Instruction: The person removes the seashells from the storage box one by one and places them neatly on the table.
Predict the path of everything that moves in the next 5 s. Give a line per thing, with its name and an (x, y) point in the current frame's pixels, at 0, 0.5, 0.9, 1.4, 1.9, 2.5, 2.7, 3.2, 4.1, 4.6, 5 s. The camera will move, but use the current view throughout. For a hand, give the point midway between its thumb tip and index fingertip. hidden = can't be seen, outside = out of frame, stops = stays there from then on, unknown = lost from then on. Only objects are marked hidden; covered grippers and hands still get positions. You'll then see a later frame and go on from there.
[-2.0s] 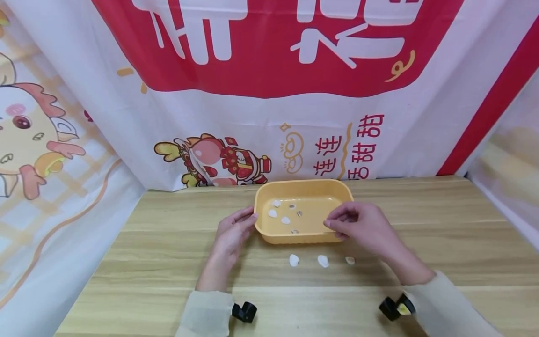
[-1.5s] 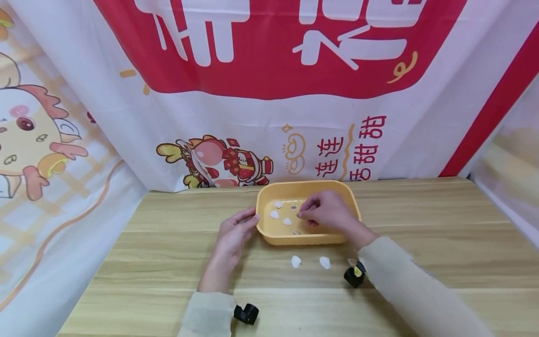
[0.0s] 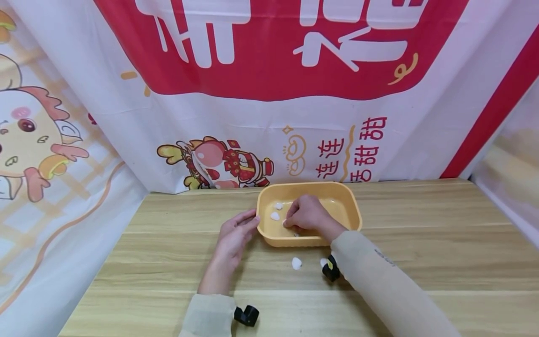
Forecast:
white seashell: (286, 222) (286, 222) (285, 222) (281, 219) (277, 213) (277, 203) (277, 199) (287, 205) (295, 277) (298, 290) (298, 290)
right hand: (282, 223) (281, 222) (281, 222) (279, 219) (275, 212) (275, 202) (276, 198) (285, 204) (293, 277) (295, 289) (296, 289)

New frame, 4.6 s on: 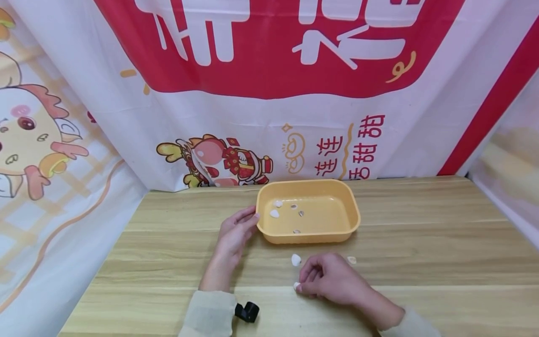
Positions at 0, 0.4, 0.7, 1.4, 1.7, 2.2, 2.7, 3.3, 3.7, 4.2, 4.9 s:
right hand: (294, 285) (295, 285) (293, 285) (294, 282) (297, 277) (317, 251) (325, 238) (306, 215) (298, 210) stops

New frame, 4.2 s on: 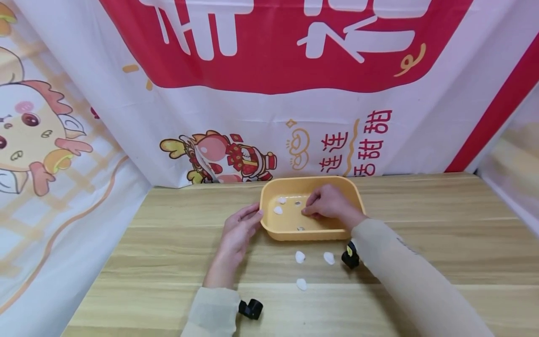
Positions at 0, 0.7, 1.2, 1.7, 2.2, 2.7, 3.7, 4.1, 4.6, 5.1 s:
small gray patterned seashell: (304, 212) (305, 211) (305, 210) (304, 203) (315, 217) (325, 239) (332, 273) (333, 279) stops
right hand: (301, 210) (302, 211) (302, 210) (301, 202) (313, 216) (323, 239) (327, 275) (329, 280) stops

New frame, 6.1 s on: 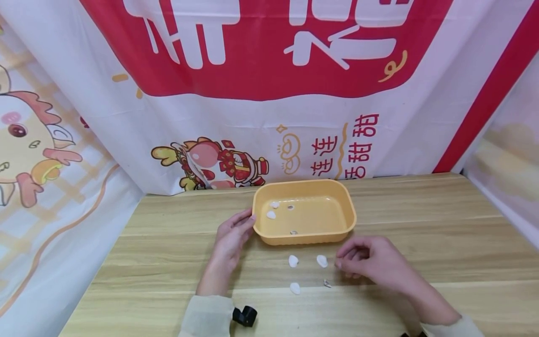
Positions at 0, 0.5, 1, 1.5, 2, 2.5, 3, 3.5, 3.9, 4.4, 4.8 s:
right hand: (332, 261) (326, 246) (294, 212) (287, 203) (287, 207) (287, 208) (287, 209) (286, 209) (286, 209) (285, 209) (282, 199)

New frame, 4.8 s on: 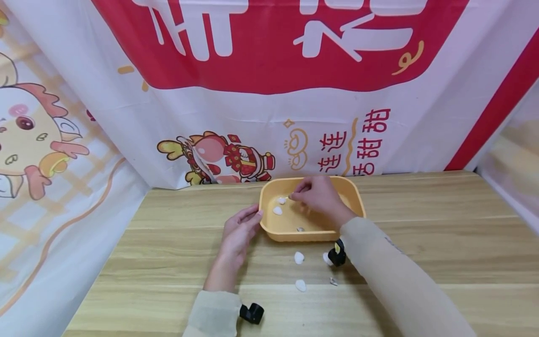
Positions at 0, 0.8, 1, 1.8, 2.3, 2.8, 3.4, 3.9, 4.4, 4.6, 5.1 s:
small oval gray and white seashell: (291, 196) (298, 191) (307, 203) (335, 248) (351, 267) (360, 275) (360, 276) (359, 278) stops
right hand: (289, 195) (297, 191) (305, 202) (331, 248) (347, 267) (354, 273) (354, 274) (355, 275) (356, 275) (355, 275) (353, 261)

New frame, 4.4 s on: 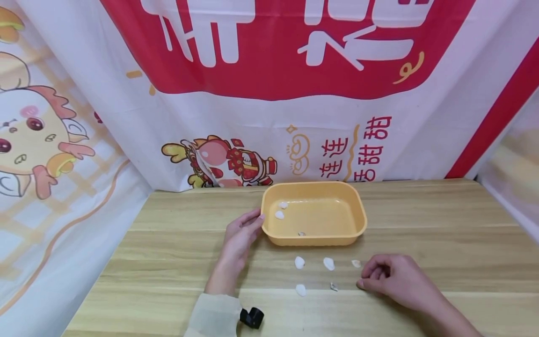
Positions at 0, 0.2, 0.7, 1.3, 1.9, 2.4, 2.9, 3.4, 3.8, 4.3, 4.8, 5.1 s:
right hand: (356, 280) (355, 280) (353, 265) (334, 244) (305, 213) (282, 210) (277, 212) stops

